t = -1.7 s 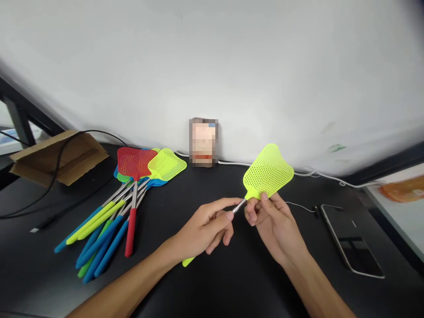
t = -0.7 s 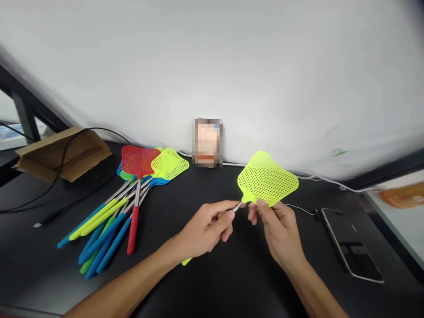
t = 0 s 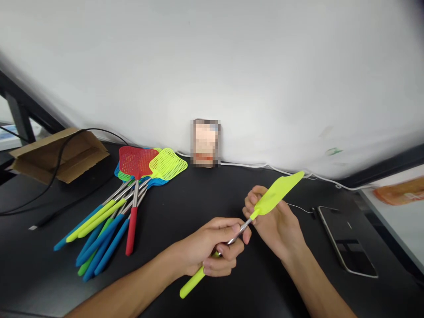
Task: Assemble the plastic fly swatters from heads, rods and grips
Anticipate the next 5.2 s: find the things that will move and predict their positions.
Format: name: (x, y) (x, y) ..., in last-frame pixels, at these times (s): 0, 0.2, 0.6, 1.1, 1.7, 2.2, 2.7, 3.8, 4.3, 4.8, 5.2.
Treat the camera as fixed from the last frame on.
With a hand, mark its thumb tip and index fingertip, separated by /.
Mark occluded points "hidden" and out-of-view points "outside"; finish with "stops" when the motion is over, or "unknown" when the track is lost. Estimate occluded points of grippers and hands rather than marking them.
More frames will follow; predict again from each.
lime green fly swatter: (257, 211) (254, 208) (250, 209) (244, 205) (250, 209) (246, 207) (231, 189) (287, 197) stops
left hand: (243, 226)/(247, 243) (243, 223)/(246, 239) (242, 219)/(251, 229) (238, 215)/(244, 230) (241, 222)/(251, 236) (242, 217)/(248, 227) (232, 205)/(236, 202) (232, 206)/(232, 207) (232, 208)/(234, 210) (183, 170)/(185, 175) (144, 178)/(129, 188)
right hand: (275, 193)/(258, 190) (264, 199)/(261, 207) (258, 204)/(260, 214) (284, 196)/(253, 206) (255, 202)/(254, 207) (251, 205)/(252, 216) (220, 225)/(222, 233) (295, 221)/(292, 221) (264, 212)/(264, 204) (218, 213)/(215, 203) (218, 213)/(214, 203)

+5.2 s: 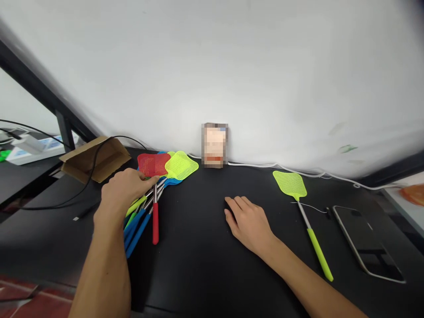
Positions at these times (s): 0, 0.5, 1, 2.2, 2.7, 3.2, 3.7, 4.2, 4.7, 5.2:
red swatter head: (154, 164) (96, 123) (190, 164) (194, 159) (188, 158) (168, 151) (198, 147) (241, 161) (269, 186) (268, 187)
telescopic metal rod: (156, 193) (128, 169) (224, 199) (223, 194) (220, 192) (212, 187) (198, 199) (223, 189) (240, 207) (245, 215)
red handle grip: (156, 223) (147, 195) (241, 216) (237, 212) (243, 220) (245, 220) (261, 210) (264, 209) hidden hidden
left hand: (161, 177)/(148, 187) (118, 150)/(129, 161) (214, 184)/(217, 192) (228, 191)/(229, 195) (220, 185)/(222, 190) (199, 171)/(204, 173) (202, 171)/(206, 171) (225, 189)/(230, 195) (241, 207)/(242, 222) (247, 215)/(246, 231)
right hand: (228, 210)/(224, 201) (228, 210)/(224, 201) (244, 211)/(230, 220) (239, 212)/(231, 226) (235, 217)/(229, 221) (239, 216)/(234, 221) (256, 207)/(258, 209) (258, 206)/(260, 206) (270, 210)/(265, 208) (268, 202)/(267, 211)

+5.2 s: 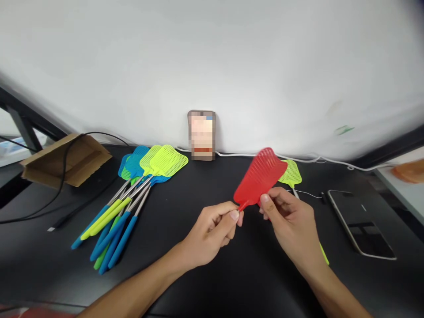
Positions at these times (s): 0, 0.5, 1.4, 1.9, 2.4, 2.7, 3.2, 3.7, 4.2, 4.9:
red swatter head: (261, 178) (283, 191) (270, 185) (307, 213) (277, 180) (247, 196) (228, 196) stops
telescopic metal rod: (237, 211) (246, 218) (226, 213) (248, 236) (214, 230) (205, 215) (198, 214) (204, 217) (208, 218) (189, 178)
red handle grip: hidden hidden hidden (248, 197) (248, 197) (248, 197) (262, 200) (255, 204) (250, 200) (254, 200)
left hand: (239, 212)/(238, 228) (249, 221)/(245, 239) (234, 209)/(235, 222) (253, 235)/(250, 254) (237, 205)/(241, 221) (217, 190)/(215, 197) (210, 194)/(207, 193) (210, 195)/(201, 205) (209, 204)/(204, 211) (191, 173)/(193, 177)
right hand: (261, 195)/(260, 204) (259, 230)/(250, 202) (266, 201)/(260, 189) (292, 210)/(280, 211) (302, 173)/(293, 174) (255, 194)/(251, 183) (257, 195)/(255, 187) (254, 199)/(261, 206) (248, 197)/(255, 204) (252, 197)/(254, 200)

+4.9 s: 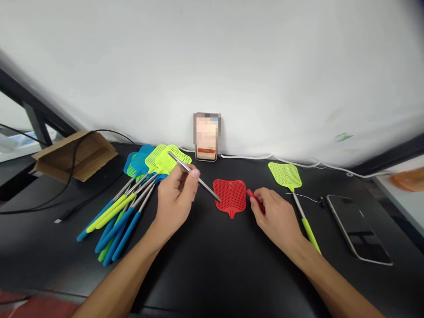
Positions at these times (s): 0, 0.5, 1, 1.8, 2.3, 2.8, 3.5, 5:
telescopic metal rod: (195, 176) (205, 181) (206, 182) (207, 182) (211, 185) (213, 187) (219, 191) (243, 213)
red handle grip: (256, 201) (254, 209) (257, 209) (257, 209) (257, 209) (255, 211) (251, 210) (192, 248)
left hand: (197, 171)/(198, 176) (200, 173)/(204, 180) (202, 173)/(205, 181) (202, 174)/(205, 182) (211, 178)/(213, 185) (206, 174)/(209, 185) (223, 188)/(223, 194) (242, 212)/(239, 232)
right hand: (254, 199)/(255, 201) (249, 211)/(248, 207) (251, 209)/(250, 206) (252, 211)/(250, 207) (251, 212)/(250, 205) (251, 214)/(249, 208) (249, 215)/(246, 206) (245, 212)/(241, 216)

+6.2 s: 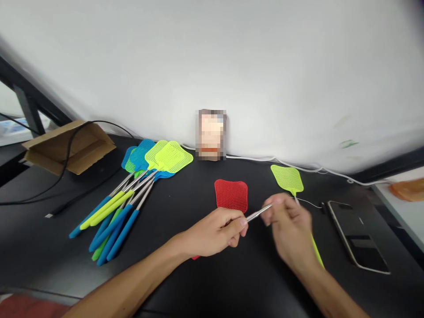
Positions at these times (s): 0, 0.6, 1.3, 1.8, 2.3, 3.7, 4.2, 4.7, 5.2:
red swatter head: (231, 196) (231, 196) (231, 196) (231, 196) (232, 197) (285, 179) (284, 181) stops
telescopic metal rod: (255, 215) (291, 210) (252, 219) (251, 208) (213, 179) (241, 213) stops
red handle grip: (197, 257) (204, 263) (205, 268) (208, 259) (200, 226) (207, 248) (206, 249) (204, 250) (202, 251)
left hand: (252, 220)/(242, 239) (261, 227)/(249, 247) (251, 219)/(244, 238) (245, 209)/(246, 229) (214, 177)/(221, 182) (244, 213)/(253, 205) stops
right hand: (275, 198)/(269, 204) (334, 176)/(336, 185) (265, 199)/(257, 206) (264, 199)/(250, 207) (224, 210)/(239, 176) (297, 180)/(290, 192) (298, 181)/(293, 196) (297, 181)/(292, 196) (295, 182)/(290, 196)

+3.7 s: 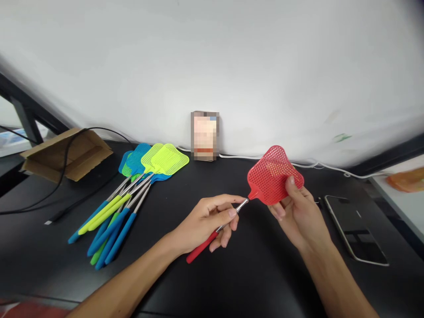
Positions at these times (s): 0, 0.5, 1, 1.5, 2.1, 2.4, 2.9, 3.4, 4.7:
red swatter head: (275, 176) (274, 177) (274, 178) (272, 178) (267, 182) (265, 185) (278, 189) (267, 181) (266, 193)
telescopic metal rod: (235, 211) (235, 212) (236, 213) (235, 213) (233, 214) (233, 213) (233, 222) (229, 222) (232, 205)
red handle grip: (201, 247) (200, 249) (198, 250) (196, 251) (188, 257) (184, 260) (192, 264) (191, 259) (174, 231)
left hand: (237, 211)/(246, 203) (238, 212)/(247, 204) (239, 213)/(249, 204) (240, 212)/(249, 204) (239, 211)/(247, 211) (240, 212)/(246, 214) (240, 219)/(254, 228) (241, 214)/(251, 224) (228, 211)/(234, 208)
right hand: (288, 176)/(282, 189) (288, 177)/(284, 192) (287, 178)/(283, 192) (285, 178)/(282, 192) (278, 182)/(278, 197) (275, 185)/(274, 197) (284, 192)/(256, 189) (257, 199)/(259, 211) (244, 205)/(244, 215)

